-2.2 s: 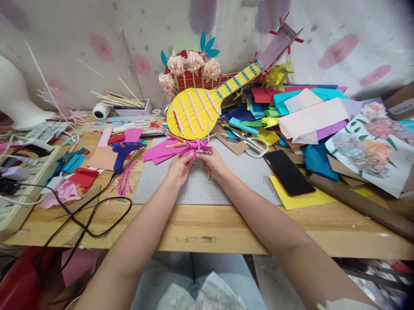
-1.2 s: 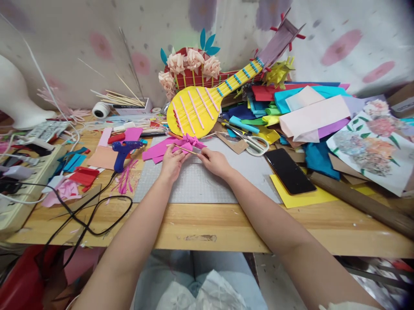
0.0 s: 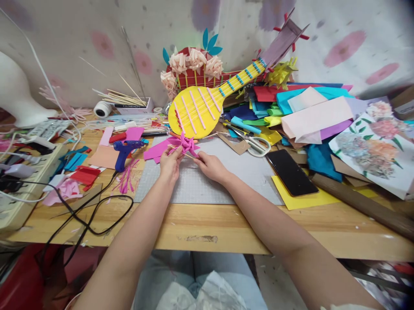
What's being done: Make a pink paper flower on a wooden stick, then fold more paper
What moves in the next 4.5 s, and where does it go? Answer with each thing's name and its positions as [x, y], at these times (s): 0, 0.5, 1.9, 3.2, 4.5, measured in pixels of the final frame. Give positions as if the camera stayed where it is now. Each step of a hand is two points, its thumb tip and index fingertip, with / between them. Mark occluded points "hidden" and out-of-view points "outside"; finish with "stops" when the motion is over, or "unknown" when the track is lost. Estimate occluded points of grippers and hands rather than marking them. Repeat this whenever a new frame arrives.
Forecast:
right hand: [194, 160]/[194, 161] [196, 158]/[196, 163] [197, 158]/[198, 161] [194, 161]/[197, 169] [194, 159]/[196, 169]

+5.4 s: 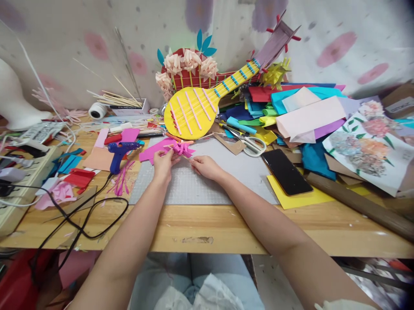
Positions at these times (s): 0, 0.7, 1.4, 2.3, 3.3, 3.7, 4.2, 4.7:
pink paper flower: [181, 149] [176, 146] [178, 148] [180, 150] [192, 151] [199, 145] [199, 144] [197, 148]
thin wooden stick: [187, 158] [183, 157] [182, 158] [184, 158] [200, 142] [207, 142] [207, 143] [203, 146]
left hand: [174, 149]/[165, 151] [170, 148]/[161, 149] [171, 149]/[166, 150] [176, 152]/[172, 150] [187, 154]/[178, 150] [196, 161]/[188, 151] stops
right hand: [190, 160]/[193, 170] [185, 159]/[186, 167] [184, 160]/[186, 168] [186, 163]/[185, 165] [199, 155]/[203, 156] [202, 151]/[208, 153] [202, 151]/[207, 154] [201, 155]/[204, 156]

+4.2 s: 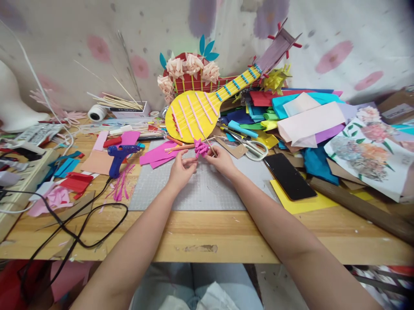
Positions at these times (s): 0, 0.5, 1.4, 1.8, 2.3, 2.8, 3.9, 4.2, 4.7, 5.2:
pink paper flower: [201, 148] [199, 152] [196, 150] [188, 147] [191, 145] [191, 145] [180, 145] [180, 145] [183, 146] [194, 147]
thin wooden stick: [210, 146] [206, 150] [201, 151] [190, 155] [191, 155] [188, 158] [189, 161] [190, 161] [192, 163] [219, 170]
left hand: [198, 165]/[190, 152] [197, 163]/[189, 152] [194, 158]/[187, 150] [185, 155]/[179, 149] [189, 158]/[181, 146] [188, 156]/[181, 149] [176, 150]/[172, 151] [176, 151]/[173, 147] [179, 151]/[177, 149] [187, 150]/[186, 148]
right hand: [204, 155]/[209, 157] [204, 159]/[206, 160] [205, 160]/[202, 158] [196, 159]/[198, 162] [196, 159]/[199, 160] [194, 162]/[197, 166] [194, 165]/[195, 166] [194, 164]/[195, 166] [192, 164]/[198, 162] [193, 156]/[203, 154]

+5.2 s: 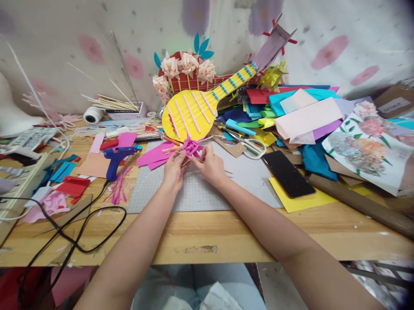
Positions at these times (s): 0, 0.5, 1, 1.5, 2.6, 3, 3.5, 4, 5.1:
pink paper flower: [191, 147] [193, 152] [193, 153] [194, 154] [196, 153] [192, 154] [177, 147] [177, 148] [179, 150]
thin wooden stick: [217, 170] [224, 164] [224, 160] [225, 160] [226, 162] [220, 168] [189, 160] stops
left hand: [184, 151]/[184, 149] [183, 156]/[186, 156] [181, 154]/[186, 156] [183, 155]/[187, 159] [186, 156]/[186, 158] [190, 160]/[185, 160] [173, 153]/[168, 154] [174, 154]/[169, 154] [176, 155]/[167, 154]
right hand: [190, 156]/[201, 155] [194, 156]/[205, 154] [197, 159]/[207, 157] [198, 159]/[207, 157] [197, 159]/[208, 156] [193, 161]/[202, 157] [193, 164]/[196, 162] [195, 163]/[197, 164] [199, 160]/[199, 162]

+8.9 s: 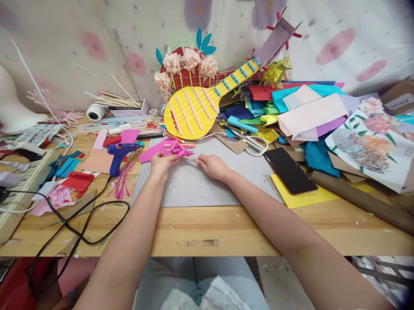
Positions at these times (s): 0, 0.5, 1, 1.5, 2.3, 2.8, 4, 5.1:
pink paper flower: [179, 149] [180, 149] [181, 149] [180, 148] [180, 148] [180, 148] [194, 146] [195, 147]
thin wooden stick: [191, 159] [192, 158] [192, 158] [193, 158] [194, 159] [194, 159] [196, 139] [197, 147]
left hand: [179, 156]/[164, 152] [173, 151]/[165, 150] [173, 150]/[166, 150] [173, 150]/[167, 150] [173, 149]/[166, 150] [178, 152]/[167, 150] [182, 151]/[177, 149] [189, 156]/[189, 153]
right hand: [196, 162]/[198, 165] [198, 160]/[199, 166] [199, 161]/[199, 167] [197, 162]/[197, 159] [198, 162]/[200, 161] [198, 162]/[200, 161] [201, 153]/[202, 155] [201, 156]/[202, 157]

